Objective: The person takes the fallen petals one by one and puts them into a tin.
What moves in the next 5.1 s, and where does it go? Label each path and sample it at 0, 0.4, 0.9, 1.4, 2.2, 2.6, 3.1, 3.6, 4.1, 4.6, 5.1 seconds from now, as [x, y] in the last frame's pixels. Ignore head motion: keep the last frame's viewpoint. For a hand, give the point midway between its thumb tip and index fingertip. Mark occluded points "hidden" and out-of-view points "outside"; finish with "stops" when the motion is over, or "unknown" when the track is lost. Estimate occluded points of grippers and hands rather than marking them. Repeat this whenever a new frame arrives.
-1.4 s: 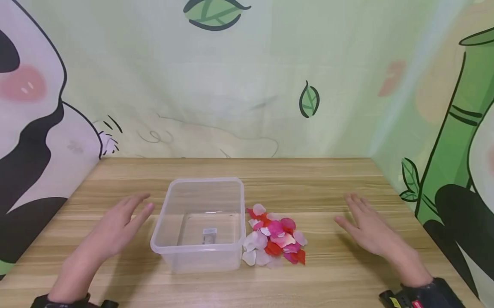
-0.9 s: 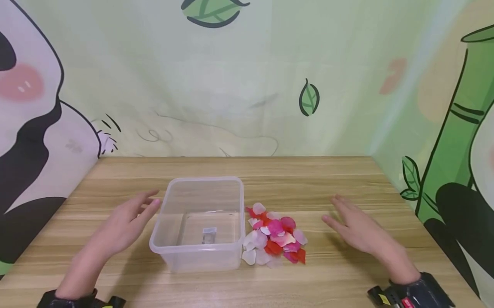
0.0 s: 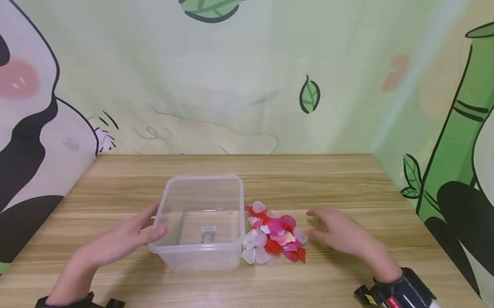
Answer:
pale pink petal: [300, 236] [300, 236] [300, 236] [301, 235] [302, 229] [297, 222] [281, 212] [264, 208] [247, 215] [234, 222] hidden
left hand: [171, 207] [174, 219] [174, 221] [177, 221] [177, 221] [179, 220] stops
right hand: [299, 216] [296, 220] [291, 225] [291, 230] [297, 223] [293, 218] [279, 210] [266, 208] [247, 214] [239, 217] [252, 208]

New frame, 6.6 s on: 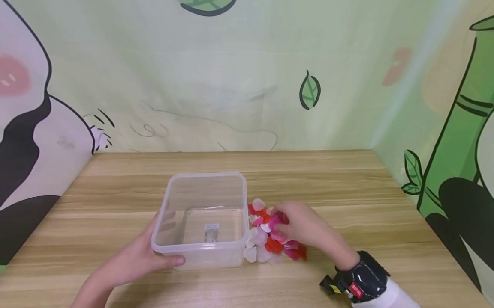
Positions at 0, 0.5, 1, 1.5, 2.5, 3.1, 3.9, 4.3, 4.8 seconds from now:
magenta petal: [275, 222] [276, 220] [273, 212] [264, 209] [236, 223] [213, 256] stops
right hand: [268, 218] [271, 219] [270, 212] [262, 206] [241, 220] [248, 213] [269, 239] [269, 243] [270, 235]

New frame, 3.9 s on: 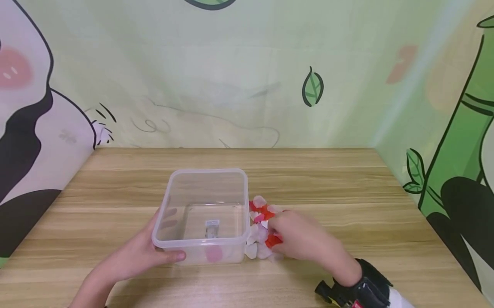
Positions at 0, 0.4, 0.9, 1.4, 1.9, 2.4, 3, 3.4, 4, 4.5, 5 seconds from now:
red petal: [273, 241] [273, 241] [271, 241] [271, 237] [271, 226] [269, 213] [270, 210] [271, 205] [265, 202] [252, 206] [239, 218]
right hand: [270, 236] [270, 240] [271, 232] [271, 229] [271, 220] [270, 211] [276, 205] [273, 200] [268, 199] [256, 202] [245, 213]

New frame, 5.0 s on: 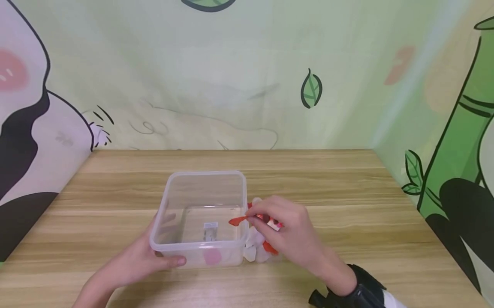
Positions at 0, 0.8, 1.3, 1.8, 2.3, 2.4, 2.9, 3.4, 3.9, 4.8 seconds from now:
red petal: [238, 221] [223, 255] stops
red petal: [301, 253] [301, 253] [301, 253] hidden hidden hidden hidden [298, 250] [297, 245] [290, 229]
right hand: [244, 215] [245, 215] [263, 212] [273, 233] [286, 248] [288, 249] [292, 248] [292, 246] [295, 238] [288, 224]

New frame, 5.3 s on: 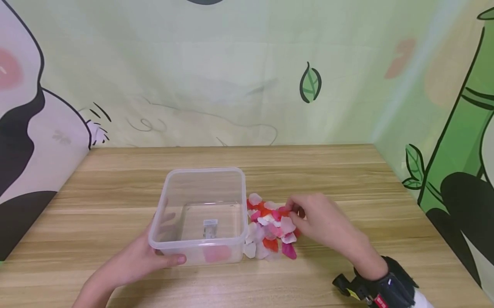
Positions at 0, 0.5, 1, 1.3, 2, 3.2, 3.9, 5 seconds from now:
red petal: [285, 211] [285, 213] [278, 207] [268, 209] [241, 217] [225, 238] stops
pale lilac petal: [287, 225] [296, 249] stops
right hand: [283, 211] [285, 208] [276, 205] [269, 205] [244, 214] [246, 211] [266, 214] [289, 238]

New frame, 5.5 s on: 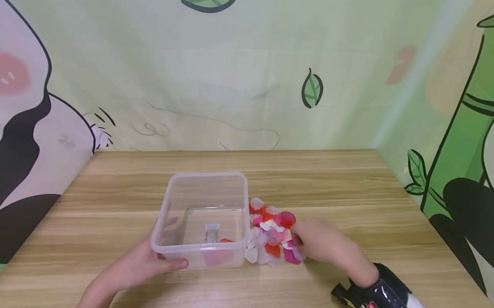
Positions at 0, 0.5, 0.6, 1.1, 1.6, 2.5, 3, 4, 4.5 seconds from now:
pale lilac petal: [298, 252] [292, 238] [289, 234] [273, 218] [256, 212] [208, 254] stops
right hand: [293, 239] [286, 228] [284, 227] [271, 213] [259, 207] [242, 217] [252, 210] [285, 248] [289, 252]

